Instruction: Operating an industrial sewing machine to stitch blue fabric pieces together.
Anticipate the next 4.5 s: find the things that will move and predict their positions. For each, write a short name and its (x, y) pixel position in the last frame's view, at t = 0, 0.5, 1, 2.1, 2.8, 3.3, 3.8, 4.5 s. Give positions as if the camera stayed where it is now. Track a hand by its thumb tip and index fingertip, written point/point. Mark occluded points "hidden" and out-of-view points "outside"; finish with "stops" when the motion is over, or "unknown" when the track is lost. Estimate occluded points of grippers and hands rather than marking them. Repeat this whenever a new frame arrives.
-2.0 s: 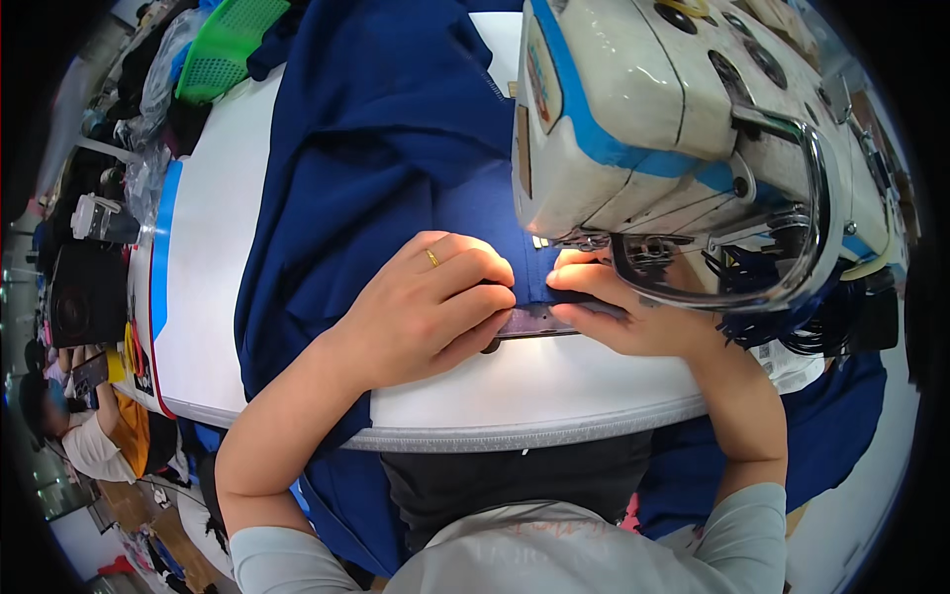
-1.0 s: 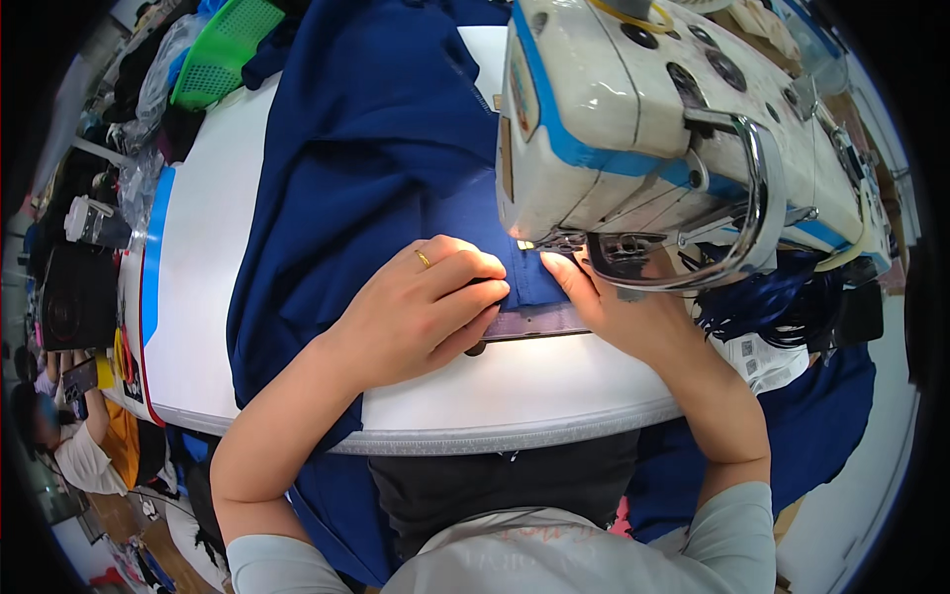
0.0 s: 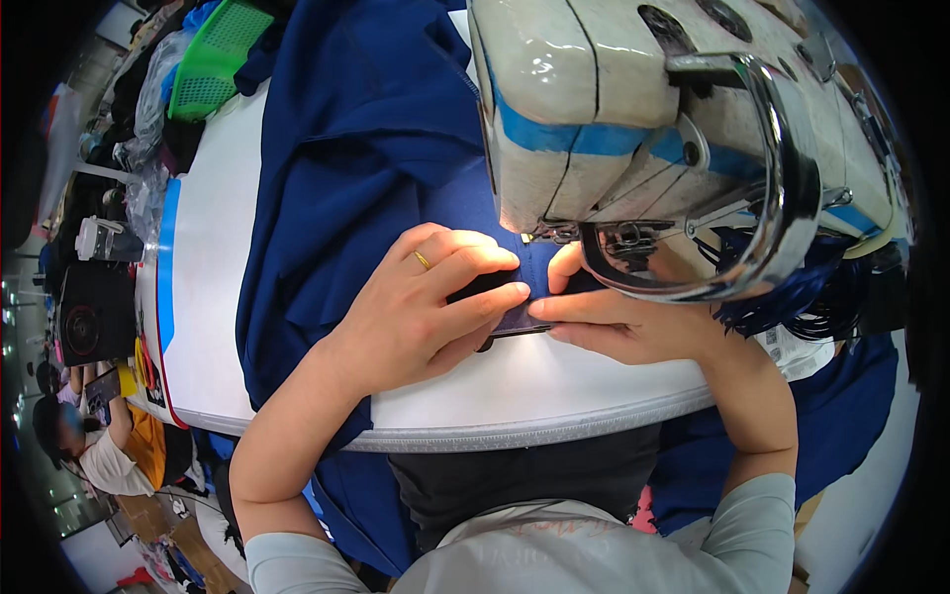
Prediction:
navy blue fabric garment: (371, 181) (370, 182) (365, 166) (370, 162) (369, 156) (364, 154) (369, 161) (381, 197)
left hand: (488, 315)/(516, 289) (483, 326)/(519, 297) (489, 300)/(512, 270) (490, 287)/(512, 265) (482, 290)/(506, 266) (480, 285)/(506, 263) (493, 294)/(511, 273) (517, 288)/(532, 262)
right hand: (567, 334)/(544, 309) (569, 336)/(555, 303) (573, 312)/(554, 276) (567, 281)/(579, 252) (573, 300)/(557, 269) (572, 296)/(556, 265) (578, 286)/(567, 260) (568, 265)/(570, 250)

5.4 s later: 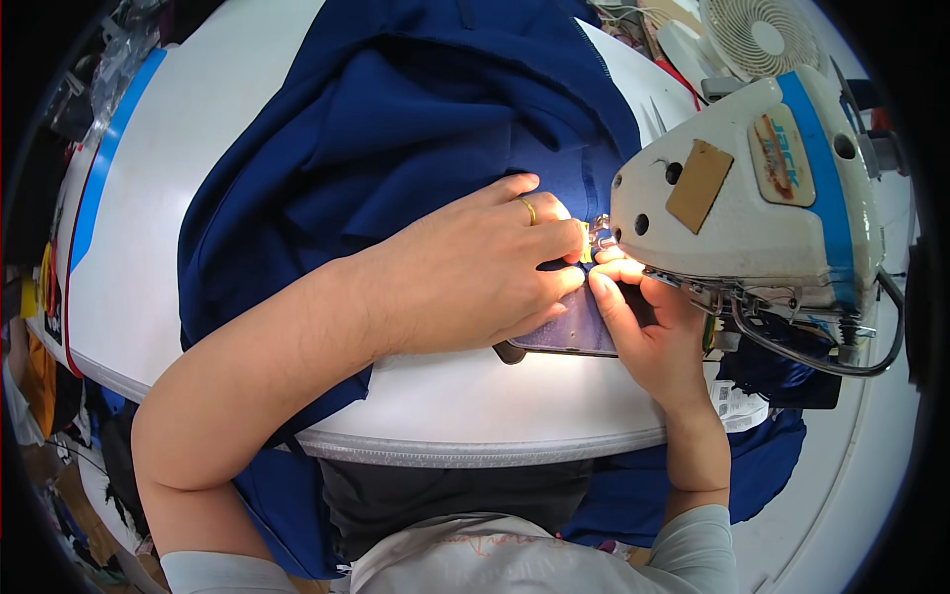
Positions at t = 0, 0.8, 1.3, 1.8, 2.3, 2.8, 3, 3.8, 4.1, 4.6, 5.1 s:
navy blue fabric garment: (416, 156) (412, 146) (416, 141) (419, 143) (417, 144) (414, 141) (413, 141) (423, 131) (420, 125) (425, 118) (428, 114)
right hand: (597, 286)/(599, 276) (588, 285)/(592, 272) (588, 290)/(590, 273) (584, 295)/(588, 282) (584, 292)/(587, 278) (584, 295)/(585, 283) (586, 301)/(590, 285) (581, 309)/(582, 283) (582, 302)/(581, 279) (577, 309)/(578, 287) (569, 315)/(566, 286)

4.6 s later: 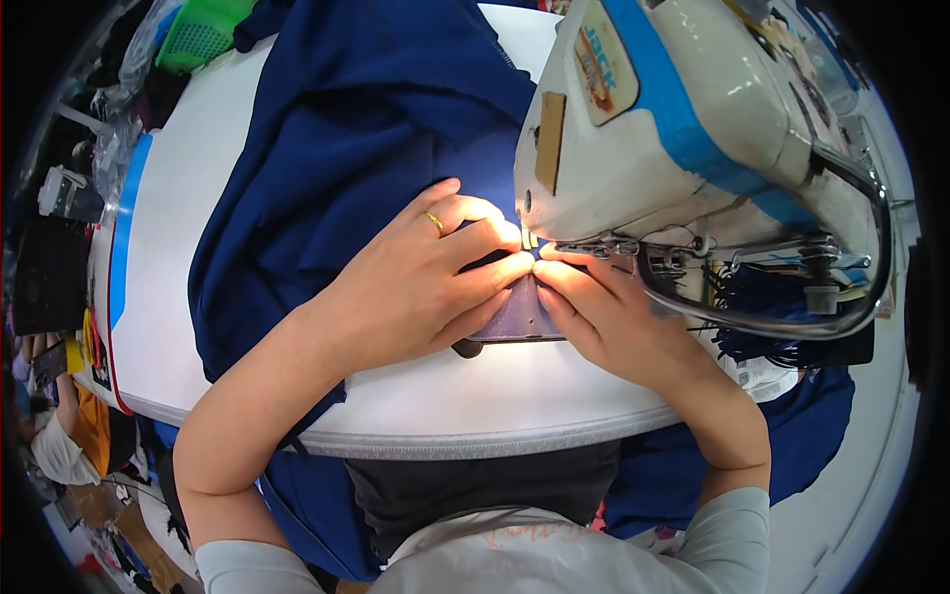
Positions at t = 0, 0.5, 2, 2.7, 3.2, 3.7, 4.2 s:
navy blue fabric garment: (364, 151) (364, 148) (359, 151) (355, 143) (357, 140) (358, 143) (297, 114)
left hand: (489, 297)/(513, 273) (477, 300)/(505, 272) (484, 292)/(504, 260) (473, 291)/(491, 255) (470, 289)/(495, 248) (480, 281)/(500, 246) (420, 184)/(398, 117)
right hand: (553, 295)/(547, 273) (546, 303)/(532, 275) (560, 293)/(550, 259) (551, 289)/(553, 229) (597, 275)/(599, 281) (597, 269)/(590, 265) (538, 309)/(564, 249)

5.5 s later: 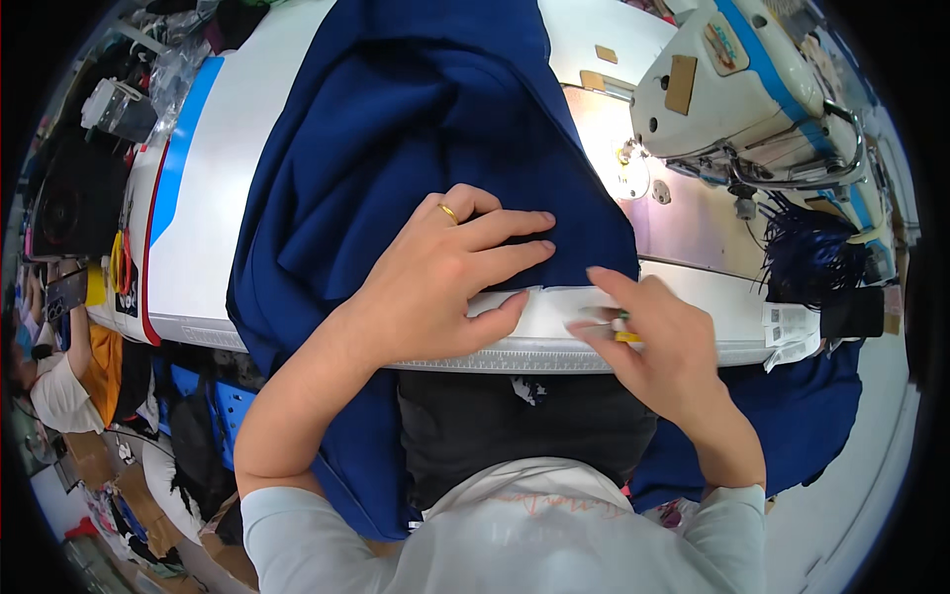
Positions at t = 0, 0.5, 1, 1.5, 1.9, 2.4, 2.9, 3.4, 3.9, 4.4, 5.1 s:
navy blue fabric garment: (408, 171) (398, 157) (409, 156) (409, 155) (414, 158) (400, 161) (409, 200) (402, 214) (406, 208) (397, 211) (372, 189)
yellow-handled thread snips: (616, 327) (616, 291) (619, 299) (609, 299) (556, 293) (610, 302) (597, 406) (562, 385) (537, 377) (639, 391) (717, 284)
left hand: (504, 297)/(538, 252) (518, 285)/(528, 268) (518, 284)/(528, 269) (515, 291)/(528, 277) (511, 303)/(528, 281) (512, 303)/(522, 288) (487, 367)/(499, 320) (488, 364)/(489, 326) (488, 364)/(498, 336) (491, 348)/(492, 326) (432, 208)/(388, 134)
right hand: (599, 324)/(606, 276) (574, 297)/(574, 274) (586, 300)/(581, 282) (578, 301)/(571, 282) (560, 318)/(565, 294) (596, 336)/(597, 283) (583, 374)/(576, 342) (554, 360)/(539, 325) (536, 350)/(529, 318) (600, 386)/(597, 361) (695, 282)/(702, 238)

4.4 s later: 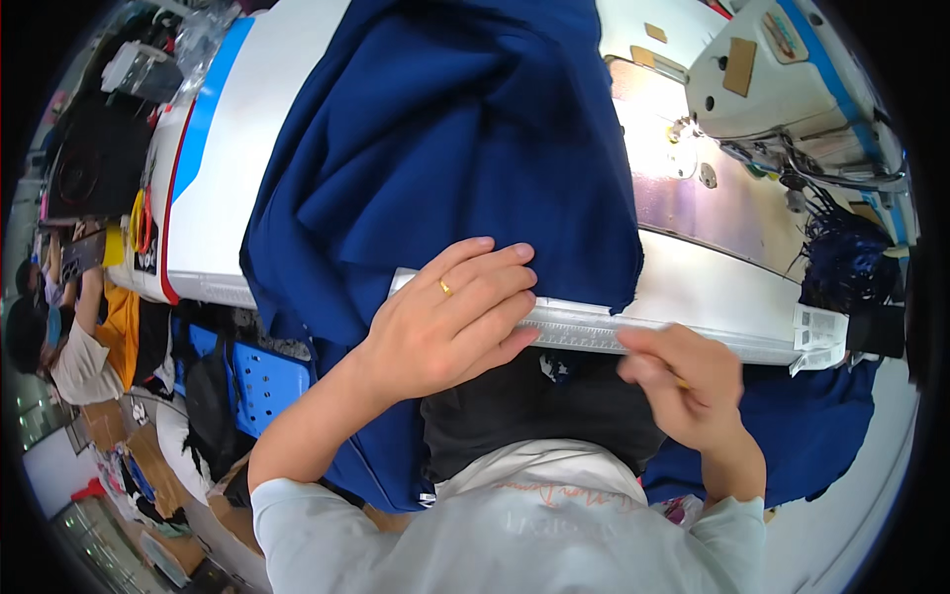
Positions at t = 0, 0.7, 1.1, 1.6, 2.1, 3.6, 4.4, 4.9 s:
navy blue fabric garment: (438, 171) (412, 148) (419, 167) (426, 124) (457, 156) (536, 202) (538, 191) (537, 189)
yellow-handled thread snips: (675, 380) (759, 279) (784, 236) (784, 236) hidden hidden hidden hidden
left hand: (526, 320)/(531, 297) (474, 171)/(431, 94) (474, 250)/(414, 272) (516, 149)/(519, 117) (525, 172)/(508, 111) (617, 221)/(619, 203) (628, 255)/(650, 251) (623, 250)/(657, 240)
right hand: (635, 371)/(634, 345) (735, 275)/(746, 231) (581, 168)/(586, 148) (471, 339)/(472, 259) (555, 419)/(561, 396) (636, 362)/(667, 323) (660, 283)/(679, 263) (674, 279)/(665, 267)

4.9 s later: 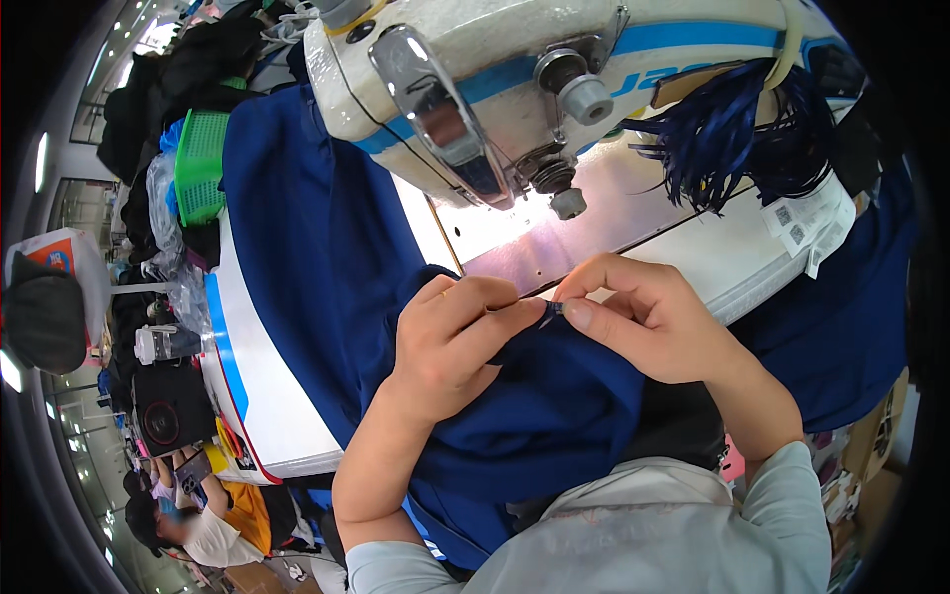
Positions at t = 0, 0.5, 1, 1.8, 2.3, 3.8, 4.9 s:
left hand: (520, 321)/(528, 304) (526, 333)/(521, 308) (522, 333)/(518, 310) (515, 319)/(513, 304) (504, 296)/(498, 284) (509, 310)/(507, 290) (509, 316)/(513, 298)
right hand: (575, 317)/(563, 311) (562, 323)/(555, 326) (547, 324)/(542, 316) (540, 314)/(531, 298) (527, 298)/(528, 287) (534, 297)/(533, 282) (545, 306)/(540, 292)

